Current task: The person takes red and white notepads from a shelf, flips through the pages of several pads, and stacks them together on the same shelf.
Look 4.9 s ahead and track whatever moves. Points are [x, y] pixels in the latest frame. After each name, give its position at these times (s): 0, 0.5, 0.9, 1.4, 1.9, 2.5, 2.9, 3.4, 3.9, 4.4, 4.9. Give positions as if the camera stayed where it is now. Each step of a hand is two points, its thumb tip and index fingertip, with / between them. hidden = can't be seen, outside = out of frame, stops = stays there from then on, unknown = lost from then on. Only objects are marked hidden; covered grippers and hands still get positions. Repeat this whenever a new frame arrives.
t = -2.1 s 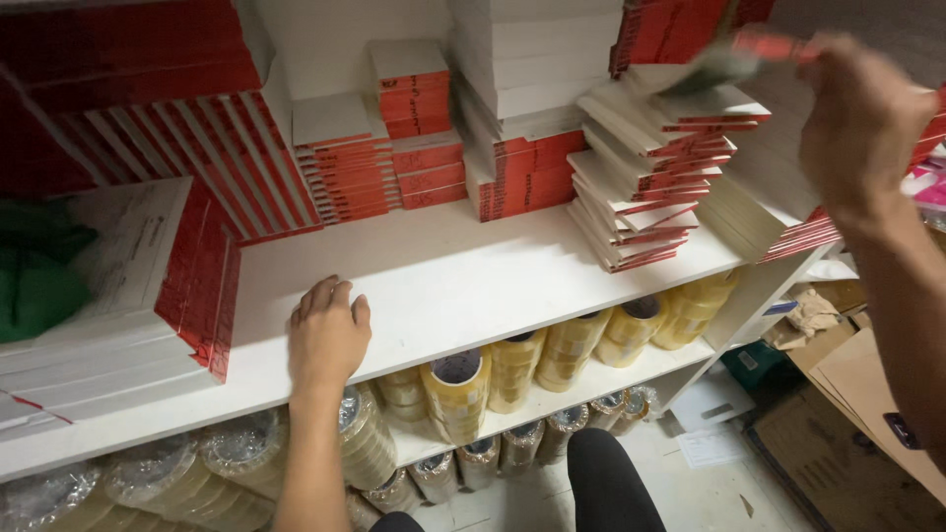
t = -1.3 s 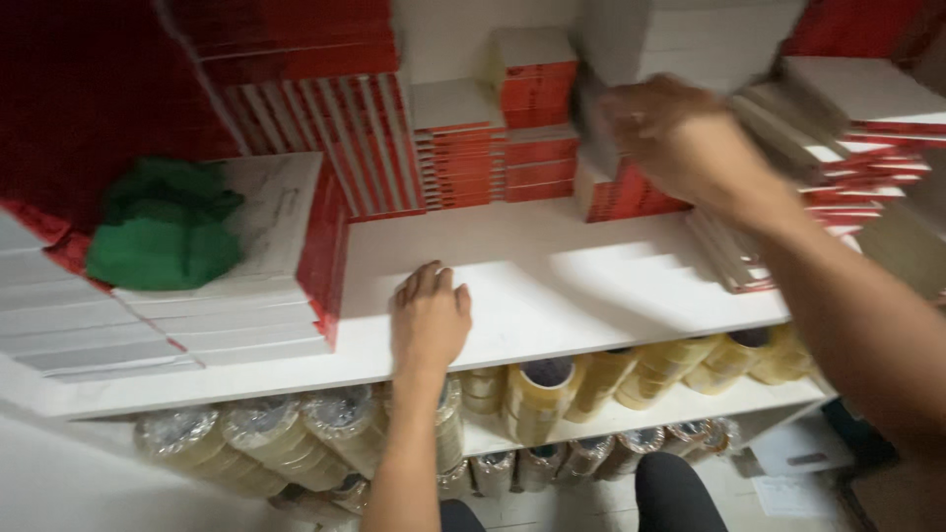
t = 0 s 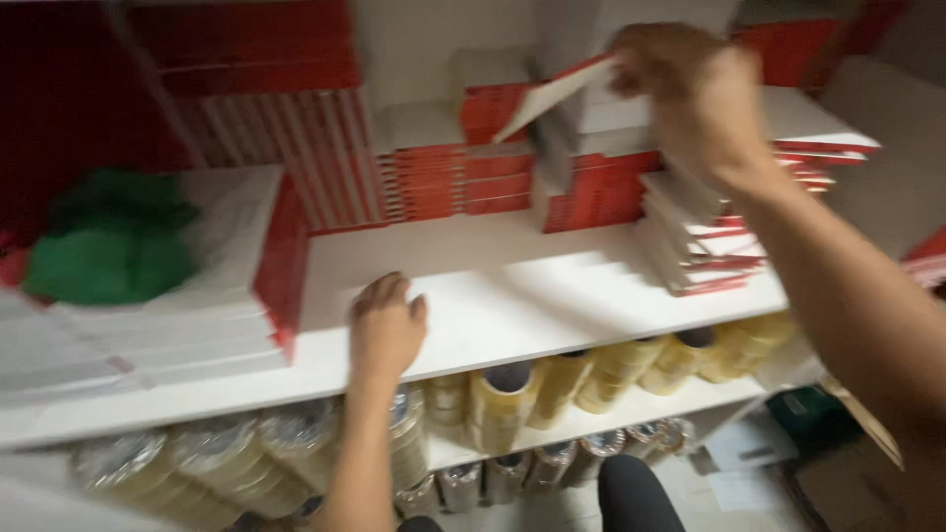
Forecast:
white notepad with red spine: [556, 95] [762, 102] [764, 101] [764, 101] [764, 101] [764, 101] [764, 101] hidden hidden hidden hidden
white notepad with red spine: [421, 124] [421, 124] [421, 124] [421, 124] [413, 122] [519, 158] [816, 57] [776, 102] stops
white notepad with red spine: hidden hidden hidden hidden hidden [409, 129] [409, 129] [409, 129] [409, 129] [408, 137] [450, 117]
right hand: [640, 65]/[621, 74] [866, 108]/[862, 111] [860, 130]/[870, 112] [474, 159]/[470, 137] [441, 144]/[443, 147] [587, 115]/[563, 100] outside/[938, 64] [880, 142]/[860, 107] [458, 166]/[447, 153] [386, 144]/[395, 141] [493, 119]/[477, 88]

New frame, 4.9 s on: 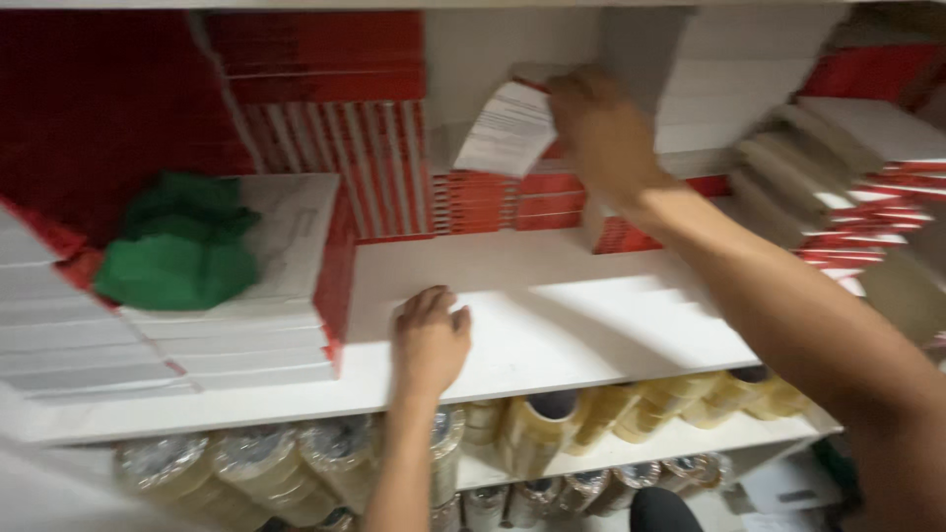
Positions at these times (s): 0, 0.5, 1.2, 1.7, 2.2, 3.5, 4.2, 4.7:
white notepad with red spine: [507, 130] outside [888, 134] [888, 134] [888, 134] [888, 134] [888, 134] hidden
white notepad with red spine: [448, 148] [448, 148] [448, 148] [448, 148] [448, 148] [472, 138] [652, 119] [857, 129]
right hand: [566, 136]/[553, 102] outside outside outside unknown

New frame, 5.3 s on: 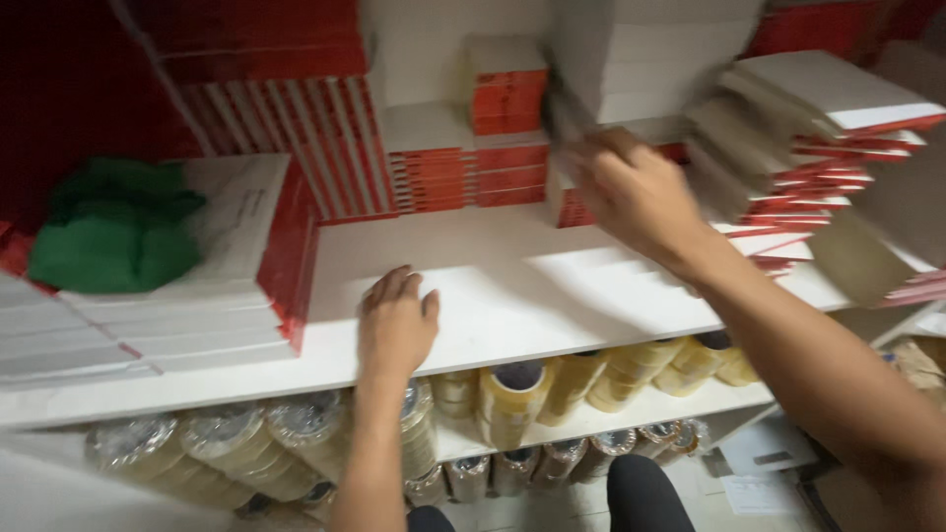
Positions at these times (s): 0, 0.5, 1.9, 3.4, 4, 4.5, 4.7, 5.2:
white notepad with red spine: [423, 126] [423, 126] [541, 194] [614, 287] [614, 287] hidden hidden hidden
white notepad with red spine: hidden hidden [430, 133] [430, 130] [522, 183] [619, 282] stops
right hand: [588, 187]/[577, 166] [411, 160]/[419, 123] [582, 182]/[591, 177] [454, 149]/[451, 146] [590, 176]/[579, 163] [689, 324]/[673, 302] [685, 329]/[671, 308] [618, 342]/[649, 296]

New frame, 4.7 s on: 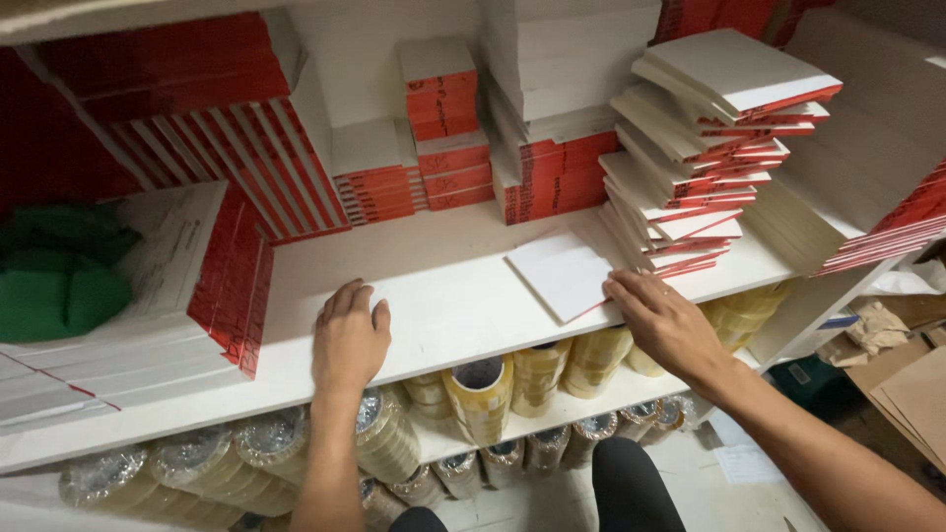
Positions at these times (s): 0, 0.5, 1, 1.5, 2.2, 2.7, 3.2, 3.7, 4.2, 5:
white notepad with red spine: [365, 146] [365, 146] [365, 146] [365, 146] [369, 126] [528, 209] [564, 264] stops
white notepad with red spine: hidden hidden hidden hidden [377, 150] [377, 150] [377, 150] [377, 150] [376, 147] [554, 210]
left hand: [385, 314]/[371, 298] [385, 313]/[371, 298] [384, 307]/[370, 293] [382, 295]/[362, 282] stops
right hand: [625, 313]/[611, 295] [561, 332]/[588, 285] [519, 313]/[543, 263] [394, 179]/[382, 150] [385, 142]/[384, 130] [575, 227]/[556, 221] [590, 292]/[575, 274] [425, 188]/[417, 175] [397, 164]/[401, 162] [576, 210]/[571, 201]

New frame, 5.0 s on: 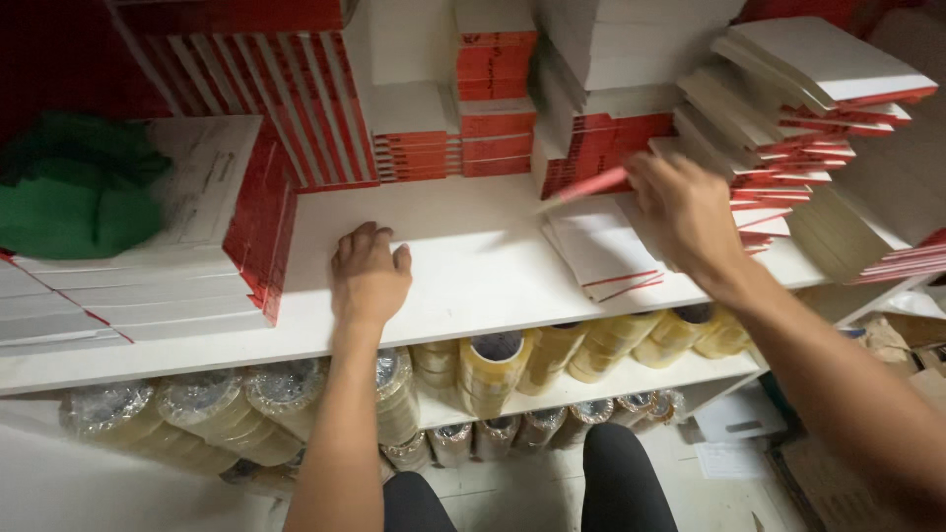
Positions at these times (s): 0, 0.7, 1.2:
white notepad with red spine: [594, 188] [597, 265] [597, 265]
right hand: [629, 187]/[625, 178] [528, 201]/[527, 181] [428, 137]/[422, 94]

